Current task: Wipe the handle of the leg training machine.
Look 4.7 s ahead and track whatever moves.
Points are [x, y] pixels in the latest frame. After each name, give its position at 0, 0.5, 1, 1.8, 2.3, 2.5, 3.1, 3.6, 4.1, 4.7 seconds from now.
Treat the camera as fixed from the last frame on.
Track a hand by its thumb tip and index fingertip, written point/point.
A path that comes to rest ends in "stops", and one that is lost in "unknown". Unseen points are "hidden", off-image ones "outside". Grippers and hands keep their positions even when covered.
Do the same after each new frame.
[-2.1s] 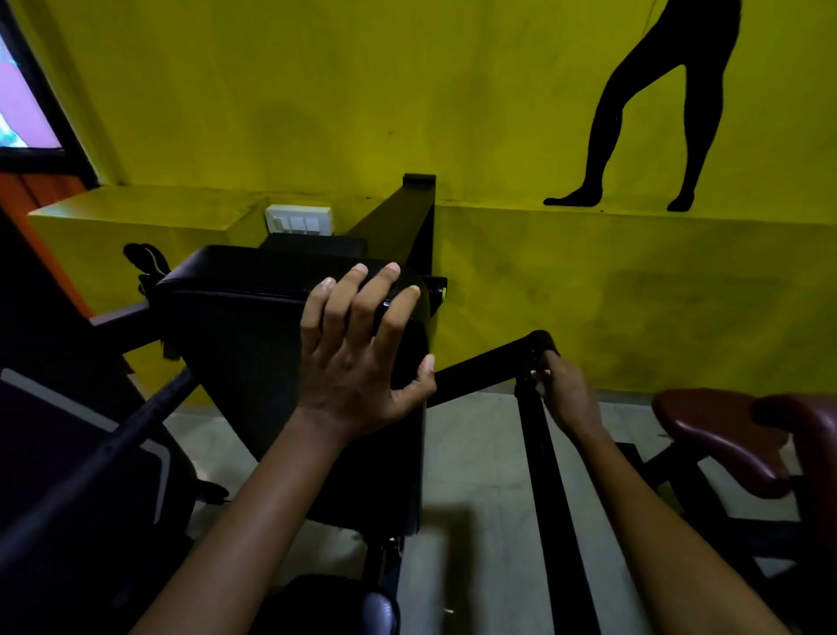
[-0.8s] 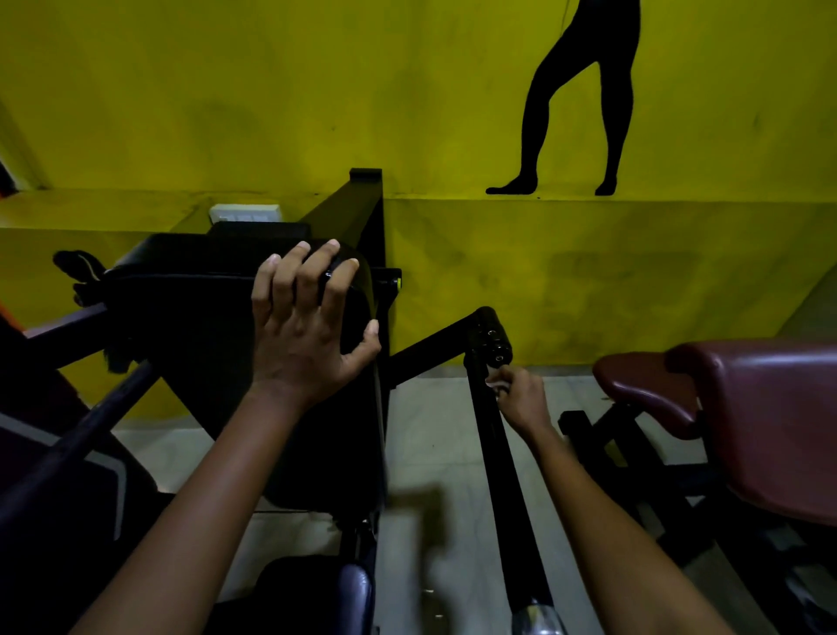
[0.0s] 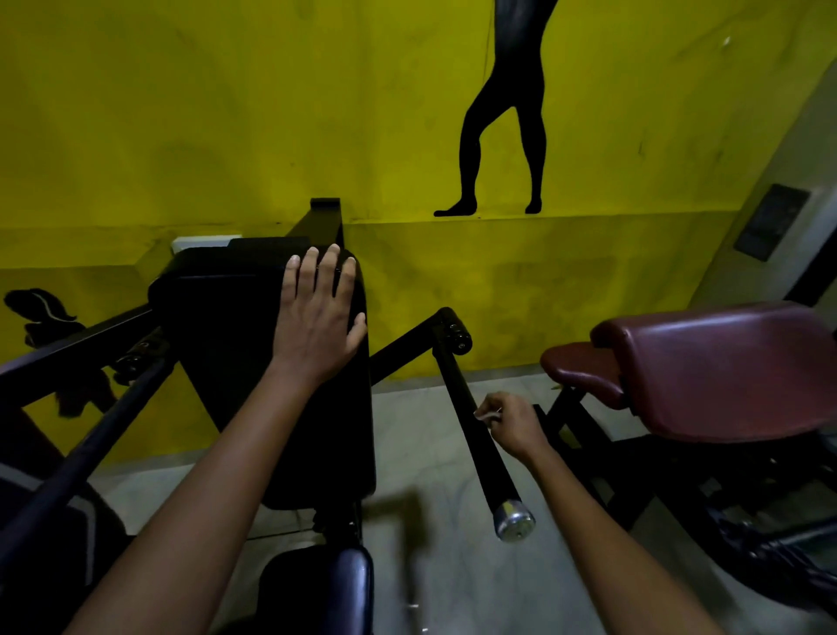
small white wipe: [488, 415] [509, 457] [524, 477] [455, 342] [457, 355] [469, 373] [508, 449] [506, 463] hidden hidden
right hand: [500, 424]/[480, 422] [510, 464]/[503, 462] [524, 476]/[513, 472] [457, 345]/[450, 341] [457, 359]/[450, 356] [467, 380]/[460, 375] [504, 459]/[498, 455] [506, 459]/[493, 456] [442, 356]/[431, 354] [426, 372]/[421, 374]

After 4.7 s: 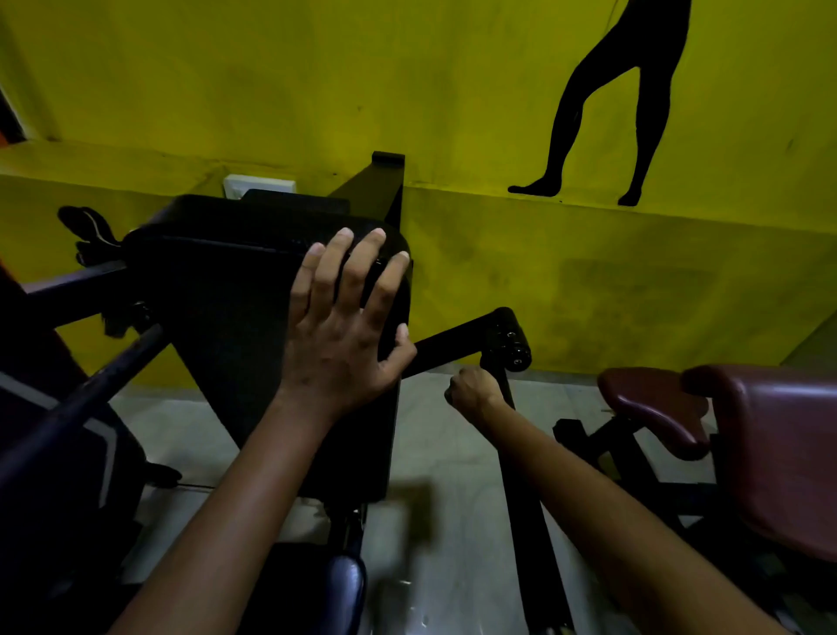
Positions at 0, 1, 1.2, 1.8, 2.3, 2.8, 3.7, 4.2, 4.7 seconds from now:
small white wipe: hidden hidden hidden hidden hidden hidden [518, 480] [534, 396] [512, 397]
left hand: [396, 317]/[390, 248] [376, 333]/[388, 251] [380, 333]/[390, 252] [398, 317]/[394, 249] [395, 321]/[391, 250] [388, 341]/[391, 251] [400, 336]/[391, 252] [402, 319]/[393, 251] [406, 309]/[391, 253]
right hand: [469, 387]/[461, 387] [499, 571]/[485, 562] [493, 537]/[483, 530] [467, 361]/[463, 360] [484, 386]/[472, 386] [510, 493]/[501, 491] [531, 471]/[514, 463] [539, 392]/[531, 391] [510, 387]/[492, 384]

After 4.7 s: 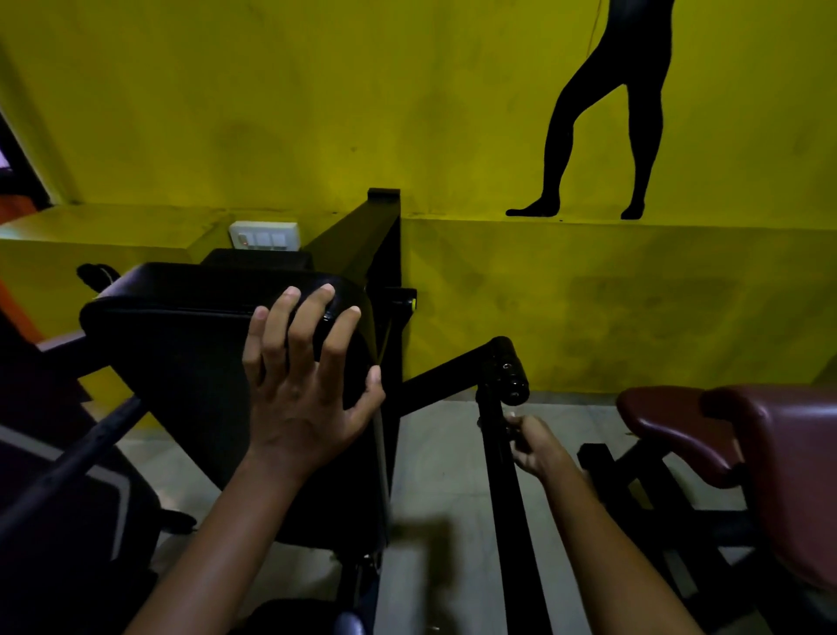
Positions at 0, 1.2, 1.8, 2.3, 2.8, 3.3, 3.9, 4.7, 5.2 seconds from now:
small white wipe: [511, 433] outside [501, 479] [101, 634] outside outside [119, 392] hidden hidden
left hand: [369, 359]/[345, 306] [350, 405]/[343, 311] [317, 469]/[323, 368] outside outside outside [17, 415]/[34, 380] [150, 365]/[173, 343] [148, 380]/[173, 359]
right hand: [508, 422]/[490, 420] outside [522, 515]/[492, 473] outside/[117, 599] outside outside [118, 394]/[117, 389] [158, 387]/[158, 375] [142, 382]/[146, 376]

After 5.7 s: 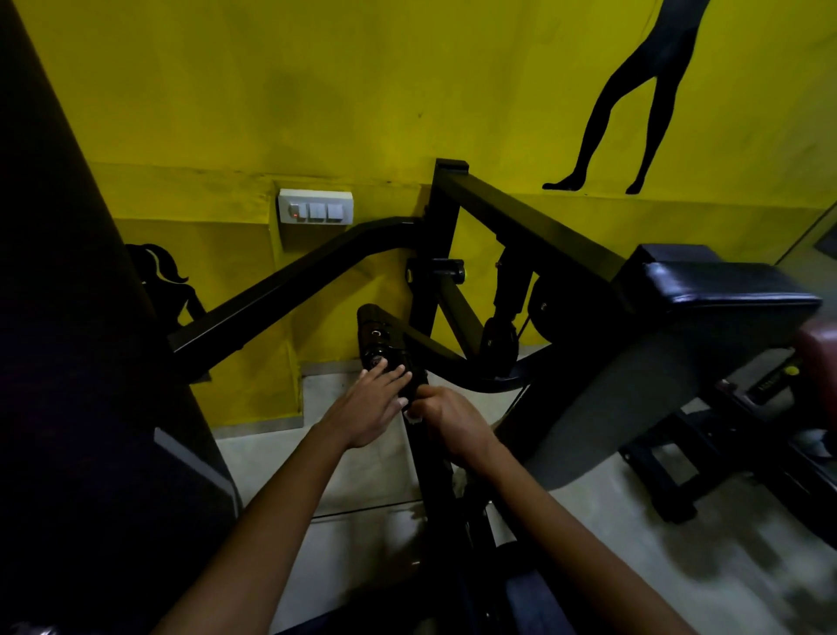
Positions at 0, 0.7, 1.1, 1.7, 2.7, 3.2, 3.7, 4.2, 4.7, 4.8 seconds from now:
small white wipe: [412, 416] [420, 449] [426, 472] [460, 546] [470, 623] [463, 486] [421, 362] [421, 378] [438, 429] [443, 443]
left hand: [404, 395]/[409, 367] [412, 422]/[413, 388] [416, 439]/[414, 402] [430, 480]/[425, 438] [435, 491]/[428, 447] [417, 434]/[411, 393] [401, 372]/[398, 343] [408, 377]/[403, 350] [414, 416]/[408, 383] [416, 425]/[410, 391]
right hand: [424, 430]/[415, 423] [428, 475]/[417, 441] [438, 505]/[419, 472] [473, 610]/[452, 572] outside [459, 483]/[457, 477] [419, 353]/[420, 355] [418, 378]/[416, 380] [440, 430]/[436, 431] [445, 442]/[444, 443]

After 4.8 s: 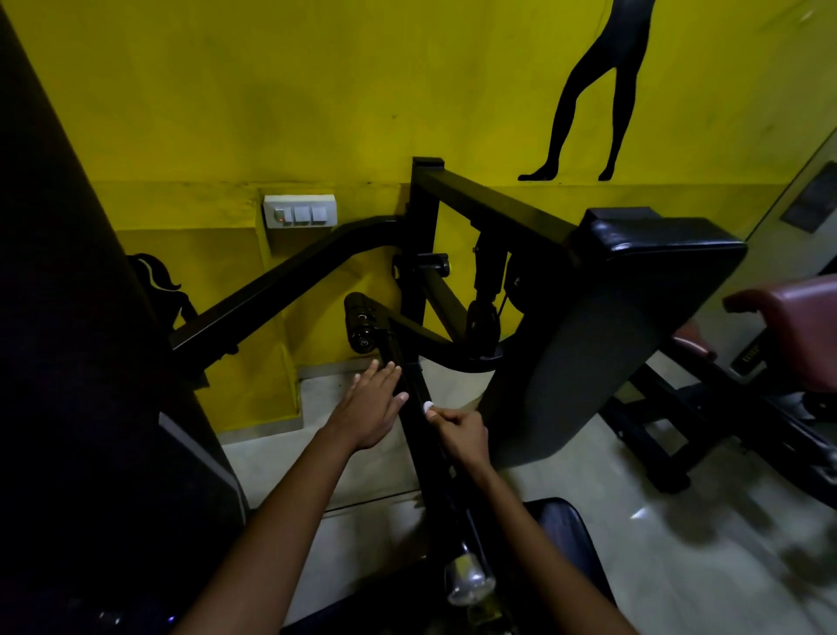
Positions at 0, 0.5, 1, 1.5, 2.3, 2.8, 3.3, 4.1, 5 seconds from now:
small white wipe: [428, 407] [450, 459] [467, 501] [483, 536] [407, 365] hidden hidden hidden [433, 551]
left hand: [402, 393]/[396, 364] [423, 439]/[415, 404] [431, 465]/[421, 426] [434, 463]/[425, 424] [374, 342]/[376, 318] [370, 321]/[381, 310] [386, 342]/[387, 318] [414, 393]/[409, 362] [428, 431]/[422, 395]
right hand: [429, 404]/[429, 408] [451, 462]/[448, 457] [471, 512]/[469, 504] [483, 531]/[484, 535] [405, 368]/[403, 357] [384, 354]/[382, 346] [391, 393]/[387, 384] [405, 470]/[410, 465] [444, 551]/[428, 540]

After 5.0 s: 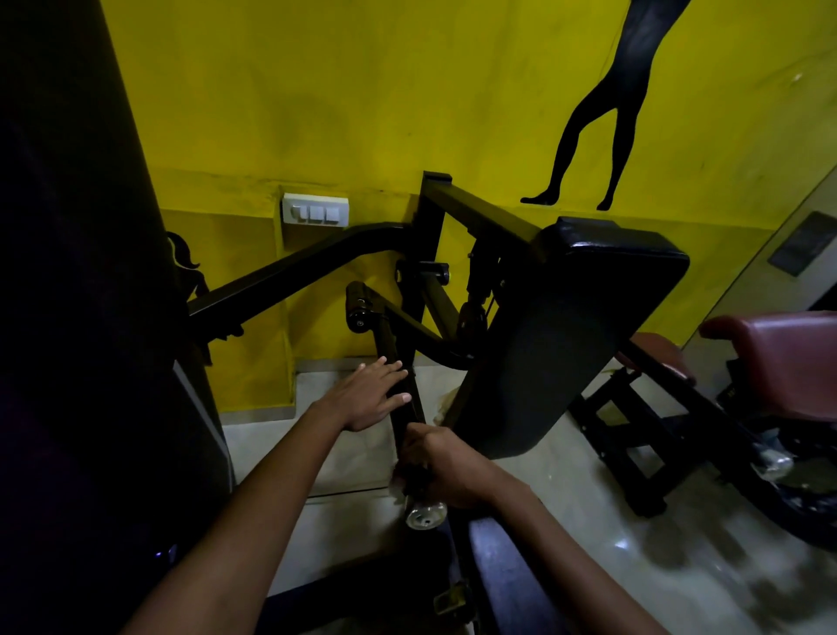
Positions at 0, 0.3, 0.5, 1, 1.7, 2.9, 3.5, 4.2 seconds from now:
small white wipe: [398, 482] [413, 410] [416, 366] [386, 316] hidden [387, 453] [403, 486] [464, 416]
left hand: [406, 394]/[405, 366] [398, 373]/[400, 351] [385, 352]/[386, 332] [368, 326]/[370, 302] [367, 321]/[375, 304] [417, 398]/[404, 364] [405, 420]/[407, 383] [379, 433]/[378, 388]
right hand: [406, 482]/[394, 473] [417, 405]/[413, 401] [418, 365]/[414, 364] [387, 313]/[386, 306] [379, 364]/[371, 355] [397, 458]/[385, 452] [424, 475]/[408, 465] [473, 412]/[476, 410]

